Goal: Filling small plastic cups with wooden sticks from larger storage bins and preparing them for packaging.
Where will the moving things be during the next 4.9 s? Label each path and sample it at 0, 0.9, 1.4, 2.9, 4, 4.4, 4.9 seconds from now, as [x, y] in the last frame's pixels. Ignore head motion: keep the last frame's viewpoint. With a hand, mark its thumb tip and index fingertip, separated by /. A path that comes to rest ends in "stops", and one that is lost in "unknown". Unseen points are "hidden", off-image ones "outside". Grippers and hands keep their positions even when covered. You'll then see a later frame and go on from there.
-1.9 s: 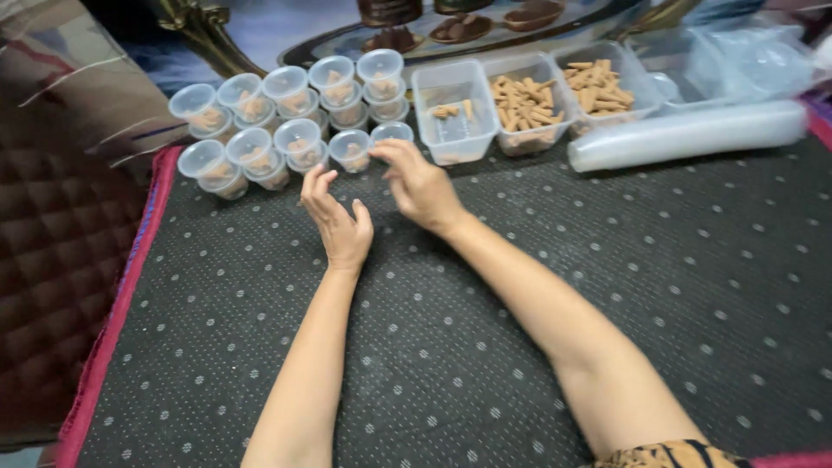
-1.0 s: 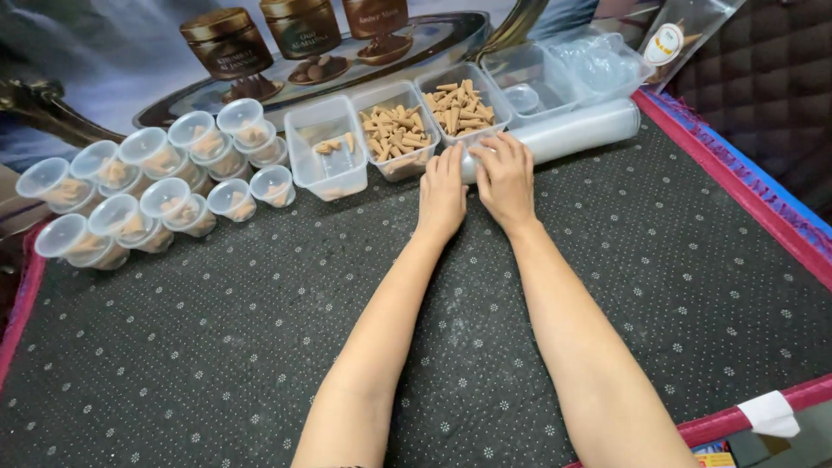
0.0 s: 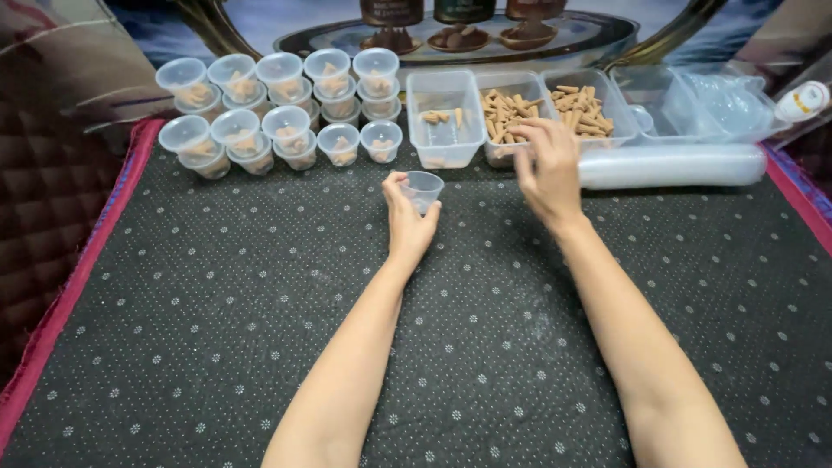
small bunch of tan wooden sticks: [434, 116] [434, 116] [434, 116] [434, 116] [429, 130] [426, 137] [433, 147]
right hand: [518, 144]/[510, 132] [414, 136]/[432, 159] [413, 137]/[429, 155] [421, 172]/[416, 173] [432, 121]/[435, 124] [429, 154]/[426, 152] [433, 159]/[424, 154]

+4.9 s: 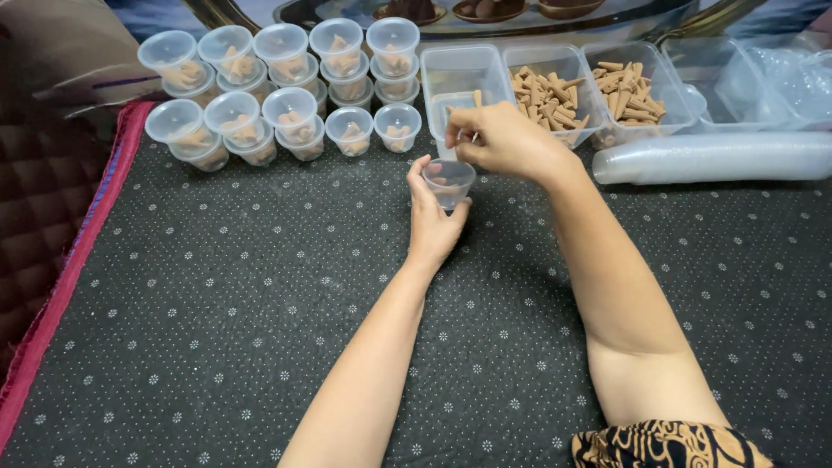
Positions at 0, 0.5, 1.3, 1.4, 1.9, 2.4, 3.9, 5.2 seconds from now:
tan wooden cone stick: [477, 97] [477, 97] [477, 97] [477, 97] hidden hidden hidden [472, 152]
small bunch of tan wooden sticks: [462, 138] [464, 164] [449, 180] [448, 182] [445, 190] [446, 189] [453, 192] [461, 189]
right hand: [462, 152]/[451, 147] [473, 169]/[461, 159] [454, 198]/[452, 192] [454, 194]/[452, 189] [467, 106]/[459, 106] [449, 106]/[459, 104] [482, 95]/[479, 95] [482, 148]/[478, 139]

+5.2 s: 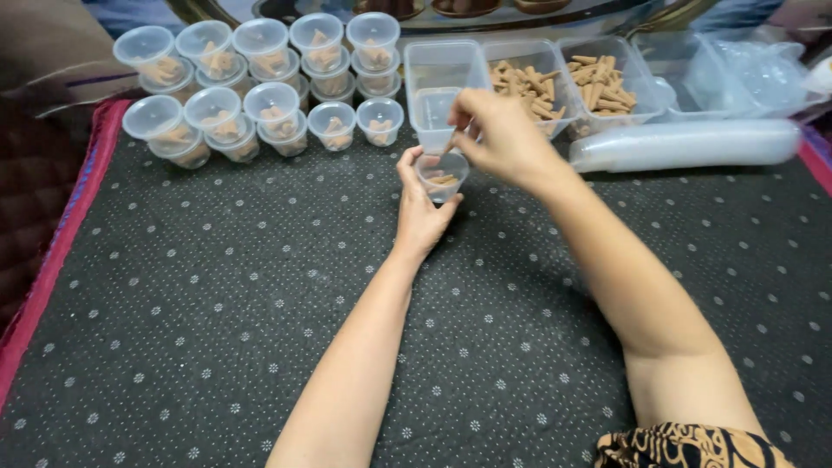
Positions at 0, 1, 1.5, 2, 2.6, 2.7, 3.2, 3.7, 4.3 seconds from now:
small clear plastic cup: [441, 175] [451, 185] [450, 187] [456, 181] [463, 184] [465, 185] [465, 185] [464, 191] [424, 237]
round clear plastic lid: [660, 94] [660, 94] [660, 94] [660, 94] [660, 94] [661, 87] [662, 79] [616, 89] [428, 237]
small bunch of tan wooden sticks: [442, 179] hidden hidden [455, 186] [464, 189] [464, 190] [465, 190] [463, 195] hidden
left hand: [458, 195]/[422, 149] [474, 211]/[439, 150] [476, 209]/[439, 151] [470, 207]/[440, 151] [478, 210]/[446, 154] [479, 211]/[447, 155] [478, 211]/[448, 156] [475, 216]/[444, 160] [454, 254]/[415, 213]
right hand: [460, 139]/[456, 129] [457, 180]/[452, 163] [453, 186]/[448, 170] [622, 71]/[617, 70] [660, 97]/[656, 80] [648, 99]/[645, 72] [649, 96]/[653, 72] [599, 98]/[588, 80] [432, 252]/[420, 223]

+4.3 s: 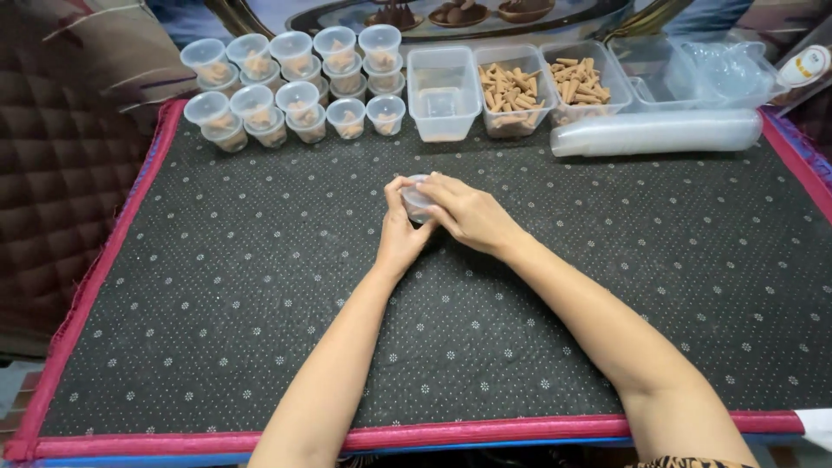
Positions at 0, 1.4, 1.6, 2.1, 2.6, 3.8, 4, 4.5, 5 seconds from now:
round clear plastic lid: [420, 194] [425, 196] [426, 200] [430, 207] [428, 211] [426, 209] [429, 200] [425, 208] [425, 207]
left hand: [445, 217]/[413, 181] [422, 192]/[412, 183] [421, 191]/[417, 185] [432, 196]/[431, 190] [424, 195]/[425, 193] [419, 192]/[425, 192] [422, 191]/[416, 181] [416, 188]/[425, 186] [417, 191]/[425, 188]
right hand: [425, 209]/[416, 187] [443, 186]/[436, 179] [443, 187]/[438, 180] [443, 189]/[436, 183] [440, 193]/[431, 188] [440, 198]/[435, 188] [444, 189]/[439, 179] [441, 199]/[435, 187] [443, 200]/[436, 187]

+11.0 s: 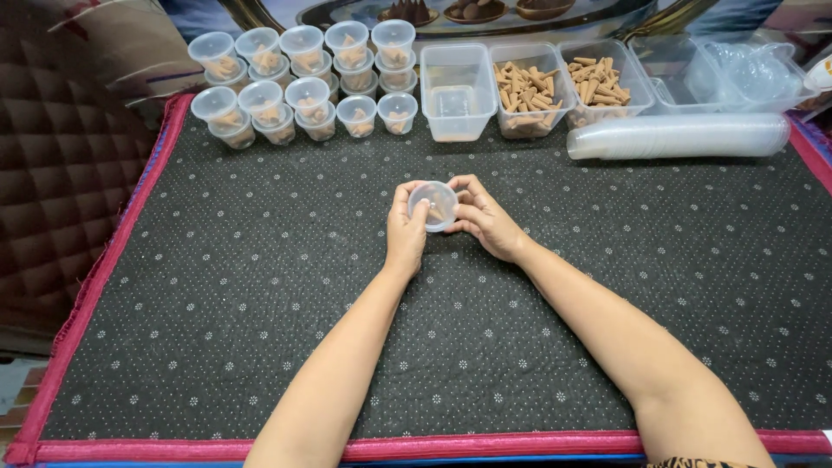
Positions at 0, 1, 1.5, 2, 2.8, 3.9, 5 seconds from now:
left hand: [424, 202]/[423, 187] [425, 194]/[428, 191] [425, 193]/[427, 189] [424, 193]/[429, 187] [442, 199]/[425, 181] stops
right hand: [451, 206]/[446, 187] [454, 196]/[448, 186] [455, 199]/[449, 186] [453, 202]/[446, 187] [458, 191]/[454, 176] stops

